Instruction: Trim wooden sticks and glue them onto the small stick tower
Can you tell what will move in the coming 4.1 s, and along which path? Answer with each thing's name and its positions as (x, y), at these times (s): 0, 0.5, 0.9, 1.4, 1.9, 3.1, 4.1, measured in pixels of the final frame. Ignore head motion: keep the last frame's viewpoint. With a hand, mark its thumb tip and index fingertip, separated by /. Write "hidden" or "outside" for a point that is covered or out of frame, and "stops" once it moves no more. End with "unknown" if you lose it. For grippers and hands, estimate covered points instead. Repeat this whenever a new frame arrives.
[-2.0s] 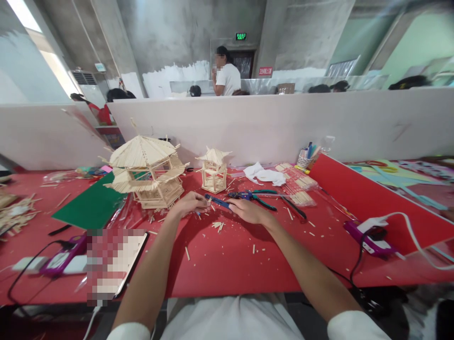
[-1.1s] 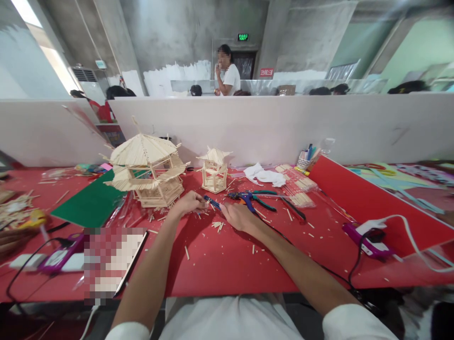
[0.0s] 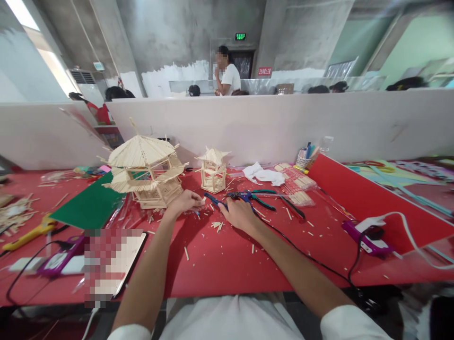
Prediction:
blue-handled cutters: (216, 202) (229, 214) (235, 222) (240, 238) stops
short wooden stick: (204, 200) (212, 211) hidden hidden hidden hidden hidden
left hand: (209, 205)/(203, 205) (214, 220)/(209, 219) (212, 225)/(210, 227) (212, 226)/(211, 222) (214, 226)/(212, 223) (210, 227)/(209, 229) (208, 228)/(207, 229)
right hand: (220, 204)/(229, 206) (225, 218)/(238, 213) (224, 221)/(237, 211) (224, 221)/(224, 221) (223, 223)/(223, 224) (221, 226)/(220, 224) (218, 226)/(219, 225)

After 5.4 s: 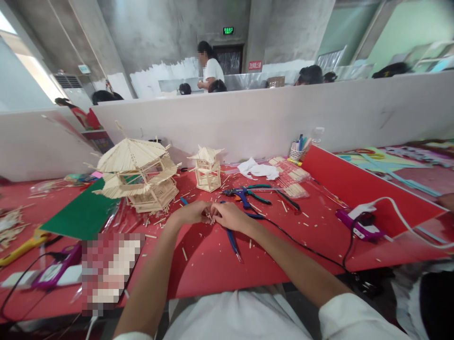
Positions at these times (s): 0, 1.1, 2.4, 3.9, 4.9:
left hand: (210, 222)/(213, 218) (201, 217)/(208, 218) (197, 221)/(204, 220) (199, 229)/(202, 228) (189, 231)/(194, 231)
right hand: (216, 217)/(211, 215) (215, 223)/(209, 219) (208, 230)/(207, 222) (212, 226)/(207, 225) (216, 214)/(210, 214)

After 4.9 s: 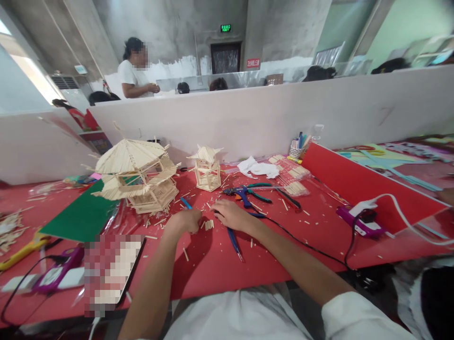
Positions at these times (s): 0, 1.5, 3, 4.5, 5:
left hand: (190, 232)/(195, 231) (213, 205)/(215, 204) (214, 203)/(215, 207) (215, 198)/(211, 204) (217, 201)/(215, 204)
right hand: (216, 214)/(211, 214) (220, 205)/(220, 206) (215, 203)/(220, 209) (219, 203)/(221, 207) (219, 201)/(222, 205)

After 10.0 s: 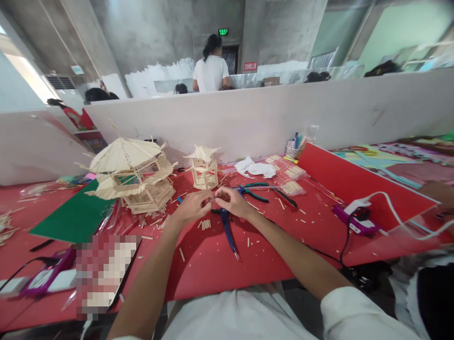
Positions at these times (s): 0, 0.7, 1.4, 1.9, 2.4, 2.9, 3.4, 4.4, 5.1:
right hand: (216, 200)/(216, 200) (216, 202)/(216, 202) (217, 208)/(217, 207) (214, 201)/(216, 202) (214, 206)/(213, 206) (214, 202)/(219, 209) (218, 208)/(218, 215) (215, 206)/(218, 207) (214, 200)/(217, 203)

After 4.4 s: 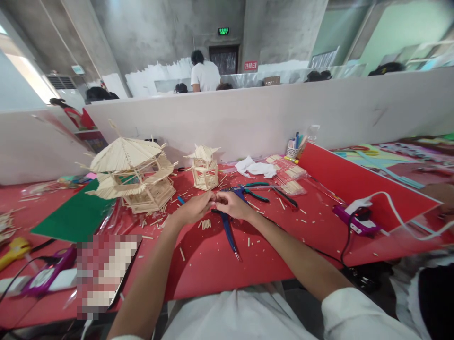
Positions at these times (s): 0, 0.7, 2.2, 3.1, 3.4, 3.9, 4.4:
left hand: (213, 204)/(212, 206) (214, 198)/(211, 200) (215, 199)/(214, 200) (213, 199)/(213, 202) (214, 198)/(214, 197) stops
right hand: (215, 206)/(219, 207) (214, 200)/(217, 202) (215, 202)/(218, 205) (214, 199)/(216, 202) (215, 195)/(217, 199) (214, 195)/(216, 198) (216, 193)/(219, 202)

